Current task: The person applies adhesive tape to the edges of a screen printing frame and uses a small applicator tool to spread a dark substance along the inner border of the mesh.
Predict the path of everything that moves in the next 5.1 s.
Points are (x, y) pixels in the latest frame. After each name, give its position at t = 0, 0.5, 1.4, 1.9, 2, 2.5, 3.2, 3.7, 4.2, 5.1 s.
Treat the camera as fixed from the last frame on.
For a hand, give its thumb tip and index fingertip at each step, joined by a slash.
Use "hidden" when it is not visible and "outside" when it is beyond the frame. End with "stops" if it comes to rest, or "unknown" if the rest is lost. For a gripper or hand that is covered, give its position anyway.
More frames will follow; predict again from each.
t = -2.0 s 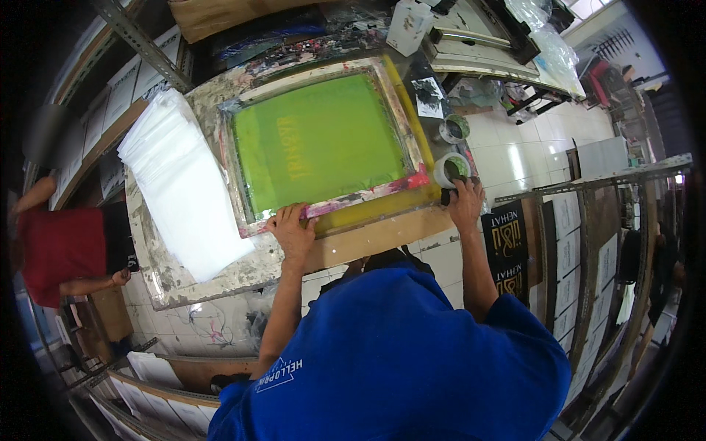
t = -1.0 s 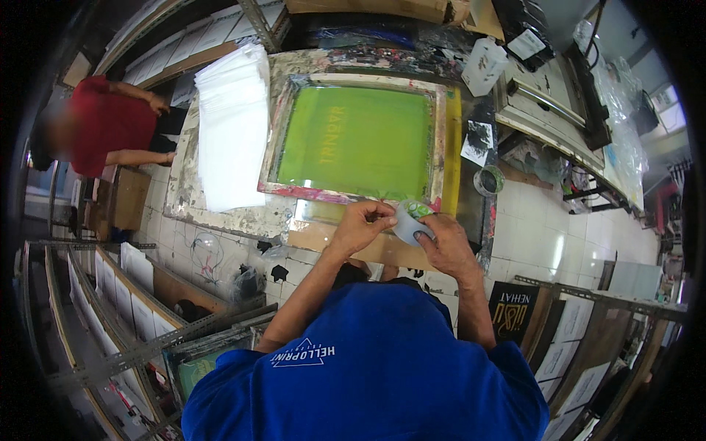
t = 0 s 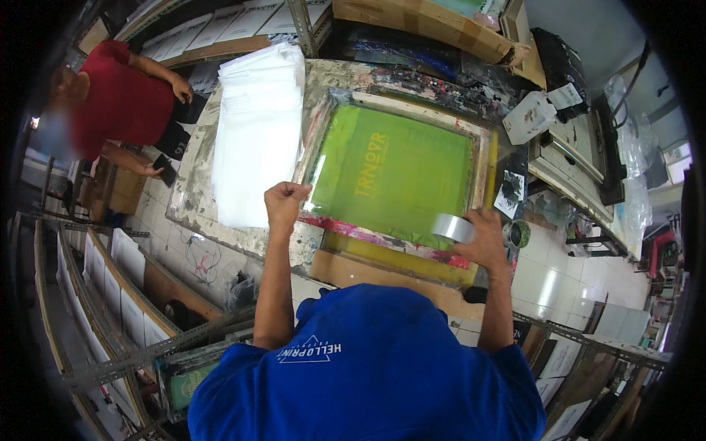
clear tape roll with green-patterned core: (453, 229) (489, 235) (489, 249) (523, 316) (521, 340) (532, 311) (498, 265) (494, 263) stops
strip of clear tape: hidden hidden hidden hidden hidden (230, 403) (249, 382) (335, 241) (409, 121) (406, 120)
left hand: (311, 187)/(307, 191) (312, 184)/(309, 190) (264, 177)/(262, 180) (104, 205)/(108, 197) (89, 219)/(92, 209) (100, 221)/(97, 214) (89, 227)/(93, 221) (165, 159)/(166, 158) (333, 110)/(326, 97) (339, 108)/(326, 93)
right hand: (455, 244)/(462, 219) (479, 245)/(490, 223) (483, 247)/(488, 236) (514, 367)/(519, 371) (508, 395)/(519, 400) (543, 338)/(559, 337) (487, 263)/(510, 255) (486, 217)/(496, 203) (478, 143)/(494, 132) (466, 140)/(478, 127)

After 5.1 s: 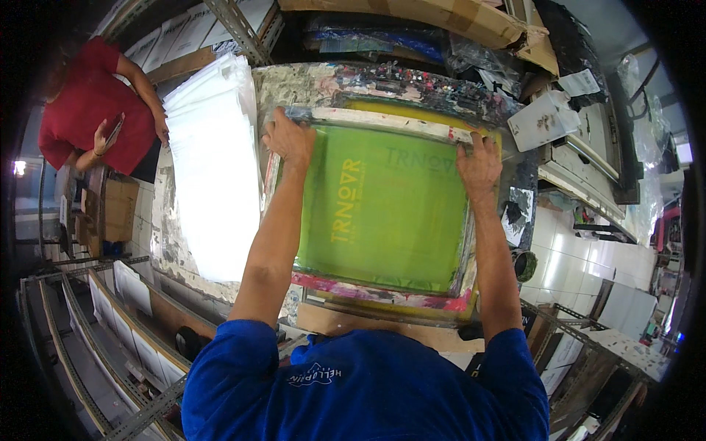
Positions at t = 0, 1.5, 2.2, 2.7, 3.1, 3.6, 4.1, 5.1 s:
wooden screen printing frame with green mesh: (379, 206) (386, 211) (376, 206) (363, 202) stops
small black applicator pad: (471, 331) (471, 331) (464, 177) (380, 131) (301, 126) (461, 148) (300, 135) (473, 148)
left hand: (302, 125)/(283, 111) (284, 133)/(273, 109) (290, 181)/(270, 157) (289, 188)/(272, 162) stops
right hand: (461, 149)/(476, 132) (510, 308)/(524, 309) (469, 187)/(470, 174) (392, 135)/(389, 131) (314, 127)/(308, 120) (471, 144)/(469, 140) (319, 137)/(307, 126) (480, 146)/(481, 140)

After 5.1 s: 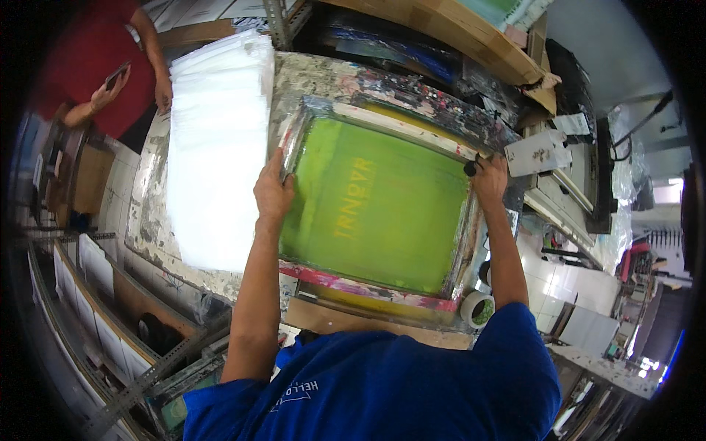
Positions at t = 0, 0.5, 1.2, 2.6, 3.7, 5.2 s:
small black applicator pad: (472, 168) (365, 129) (318, 115) (408, 148) (466, 167) (469, 177)
right hand: (477, 167)/(479, 162) (370, 128)/(370, 123) (326, 114)/(321, 106) (411, 157)/(413, 155) (466, 178)/(468, 178) (467, 190)/(468, 189)

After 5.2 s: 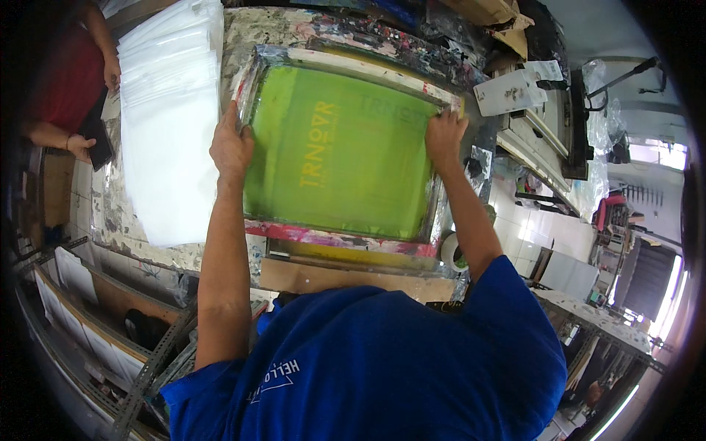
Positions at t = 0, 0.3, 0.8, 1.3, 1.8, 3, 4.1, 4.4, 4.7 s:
small black applicator pad: (438, 116) (434, 142) (432, 107) (440, 108) (442, 106) (430, 105) (352, 82) (277, 66) (264, 100)
right hand: (436, 130)/(437, 129) (433, 151)/(434, 151) (432, 119)/(435, 120) (441, 114)/(450, 109) (436, 108)/(463, 104) (431, 116)/(434, 116) (355, 97)/(355, 87) (278, 87)/(278, 77) (267, 116)/(266, 109)

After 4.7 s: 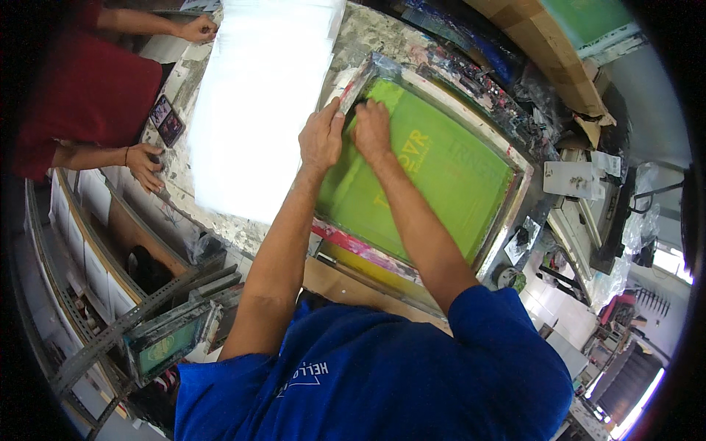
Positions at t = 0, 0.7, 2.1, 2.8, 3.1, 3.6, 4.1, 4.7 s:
wooden screen printing frame with green mesh: (415, 179) (426, 194) hidden (415, 181) (415, 180) (415, 179) (415, 177) (421, 181)
small black applicator pad: (362, 106) (464, 297) (444, 339) stops
left hand: (339, 115)/(335, 99) (400, 212)/(404, 177) unknown
right hand: (356, 121)/(357, 114) (463, 285)/(463, 276) (439, 319)/(442, 312) (447, 313)/(451, 304) (446, 314)/(449, 307) stops

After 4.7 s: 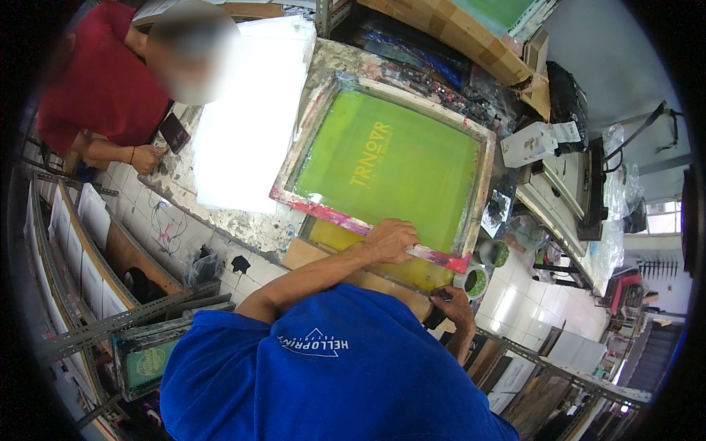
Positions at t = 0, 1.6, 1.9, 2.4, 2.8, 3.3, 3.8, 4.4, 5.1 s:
wooden screen printing frame with green mesh: (386, 166) (386, 167) (399, 166) (401, 164) (393, 166) (376, 175) (407, 192) (440, 190) (531, 144)
left hand: (409, 259)/(412, 246) (417, 263)/(424, 241) (426, 265)/(438, 237) (422, 251)/(443, 231) (420, 264)/(417, 230) (382, 275)/(376, 229) (356, 245)/(343, 206) (373, 254)/(367, 206) (414, 218)/(414, 180)
right hand: (432, 299)/(435, 294) (485, 267)/(477, 262) (506, 265)/(501, 256) (515, 271)/(503, 261) (514, 264)/(498, 244) (491, 235)/(475, 216) (502, 256)/(493, 234) (516, 246)/(517, 226) (559, 262)/(611, 207)

